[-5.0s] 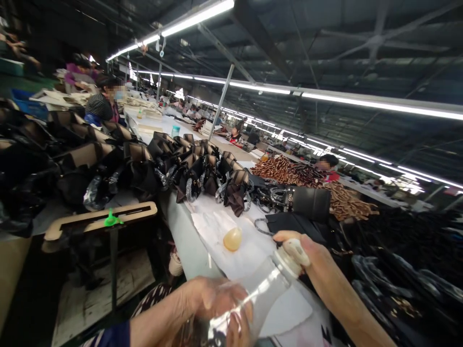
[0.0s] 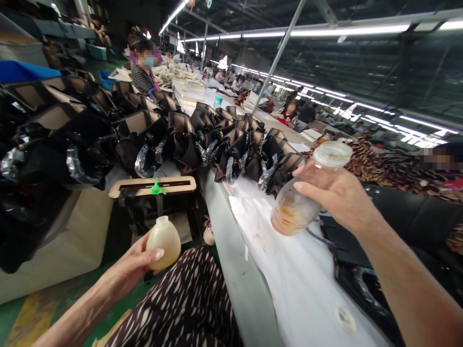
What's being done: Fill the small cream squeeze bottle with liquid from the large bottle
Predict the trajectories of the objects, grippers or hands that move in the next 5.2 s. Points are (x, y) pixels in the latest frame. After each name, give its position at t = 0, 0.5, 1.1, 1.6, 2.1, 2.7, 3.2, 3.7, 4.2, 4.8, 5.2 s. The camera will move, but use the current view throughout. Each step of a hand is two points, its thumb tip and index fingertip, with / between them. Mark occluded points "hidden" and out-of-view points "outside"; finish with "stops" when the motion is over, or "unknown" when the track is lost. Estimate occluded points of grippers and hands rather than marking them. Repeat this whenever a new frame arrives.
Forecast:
small cream squeeze bottle: (163, 245) (173, 243) (167, 239) (153, 243) (160, 244) (169, 244) (173, 242) (174, 242) (176, 241) (180, 240) (181, 240)
large clear bottle of amber liquid: (305, 196) (268, 211) (234, 226) (198, 223) (218, 220) (236, 215) (235, 214) (239, 214) (240, 211) stops
left hand: (165, 247)/(170, 229) (179, 255)/(180, 227) (173, 258)/(171, 228) (157, 261)/(157, 230) (166, 262)/(165, 231) (175, 262)/(172, 231) (176, 259)/(175, 229) (181, 260)/(177, 230) (183, 260)/(180, 228) (186, 258)/(183, 227) (187, 258)/(183, 227)

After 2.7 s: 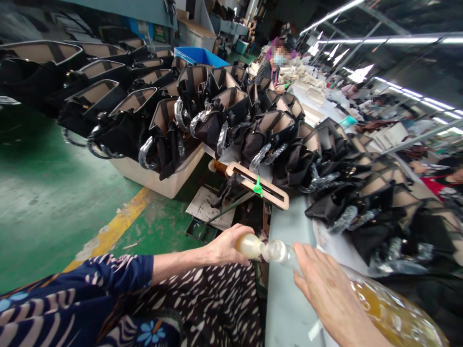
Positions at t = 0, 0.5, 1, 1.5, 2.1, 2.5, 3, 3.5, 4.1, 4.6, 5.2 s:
small cream squeeze bottle: (250, 247) (250, 246) (253, 248) (256, 250) (259, 252) (260, 252) (261, 251) (260, 251) (261, 251) (259, 251) (257, 247)
large clear bottle of amber liquid: (354, 297) (355, 295) (360, 299) (368, 300) (373, 302) (377, 303) (377, 301) (378, 300) (375, 297) (374, 293) (366, 282)
left hand: (251, 269)/(255, 236) (248, 264)/(255, 235) (254, 272)/(258, 238) (257, 274)/(263, 240) (261, 277)/(266, 241) (262, 276)/(266, 241) (264, 277)/(266, 240) (263, 277)/(265, 240) (263, 276)/(265, 240) (263, 276)/(264, 238) (259, 270)/(261, 235)
right hand: (301, 271)/(293, 262) (307, 275)/(295, 262) (308, 273)/(300, 267) (313, 273)/(304, 267) (318, 273)/(307, 269) (321, 272)/(308, 267) (324, 271)/(309, 265) (321, 272)/(310, 265) (320, 272)/(308, 262) (320, 271)/(308, 263) (317, 261)/(305, 255)

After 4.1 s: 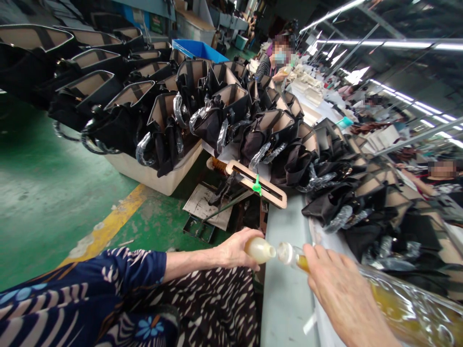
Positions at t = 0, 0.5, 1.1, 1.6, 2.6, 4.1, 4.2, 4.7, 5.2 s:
small cream squeeze bottle: (260, 250) (258, 249) (256, 245) (254, 241) (249, 237) stops
large clear bottle of amber liquid: (370, 294) (370, 291) (363, 280) (356, 270) (352, 265) (351, 261) stops
left hand: (262, 274)/(264, 238) (262, 274)/(263, 237) (258, 268)/(260, 234) (256, 264)/(258, 230) (252, 260)/(254, 226) stops
right hand: (318, 270)/(306, 260) (317, 269)/(307, 262) (315, 260)/(304, 253) (311, 253)/(301, 248) (306, 251)/(298, 242) (311, 248)/(299, 239) (314, 247)/(299, 240) (310, 245)/(299, 241) (309, 246)/(298, 240)

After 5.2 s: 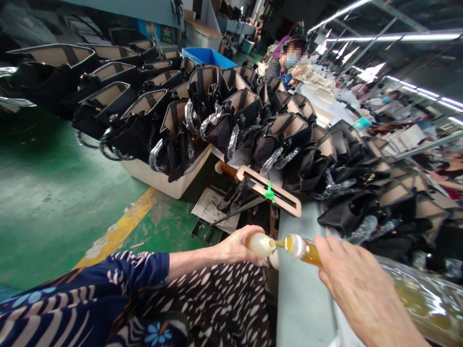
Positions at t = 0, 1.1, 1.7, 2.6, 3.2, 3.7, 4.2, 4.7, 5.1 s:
right hand: (330, 261)/(318, 254) (338, 267)/(319, 252) (340, 265)/(321, 254) (339, 271)/(321, 253) (338, 271)/(320, 252) (341, 274)/(318, 251) (340, 272)/(320, 253) (344, 275)/(323, 256) (345, 275)/(323, 257)

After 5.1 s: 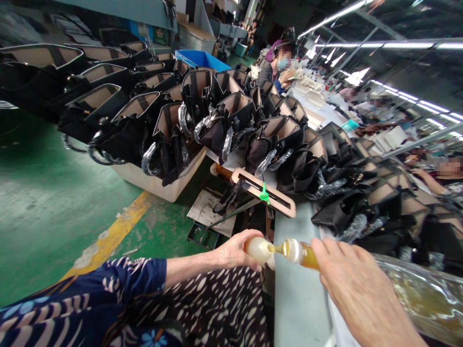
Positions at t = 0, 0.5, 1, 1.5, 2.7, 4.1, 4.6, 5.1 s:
small cream squeeze bottle: (259, 249) (259, 249) (262, 251) (262, 252) (264, 252) (269, 254) stops
large clear bottle of amber liquid: (378, 280) (380, 282) (383, 284) (385, 285) (388, 285) (395, 289) stops
left hand: (263, 276)/(264, 238) (263, 277)/(265, 240) (266, 280)/(267, 240) (268, 282)/(268, 241) (269, 282)/(270, 243) (276, 285)/(275, 245) stops
right hand: (338, 274)/(317, 258) (344, 277)/(318, 257) (343, 279)/(320, 258) (335, 271)/(320, 258) (342, 272)/(323, 258) (345, 274)/(328, 260) stops

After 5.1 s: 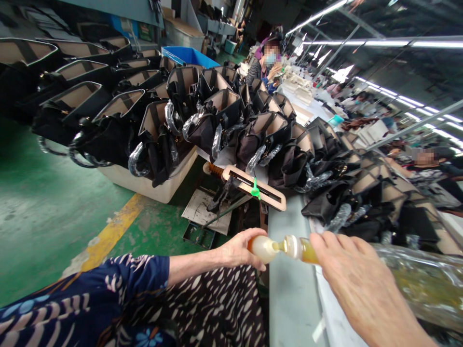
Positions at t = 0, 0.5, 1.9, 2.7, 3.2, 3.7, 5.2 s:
large clear bottle of amber liquid: (376, 270) (378, 271) (382, 274) (383, 274) (386, 275) (387, 274) (390, 277)
left hand: (269, 277)/(268, 238) (269, 277)/(268, 238) (270, 280)/(270, 241) (271, 282)/(271, 242) (273, 284)/(273, 244) stops
right hand: (329, 261)/(316, 250) (331, 263)/(317, 249) (332, 264)/(321, 253) (331, 264)/(319, 253) (335, 266)/(323, 256) (338, 267)/(323, 257) (341, 275)/(325, 259)

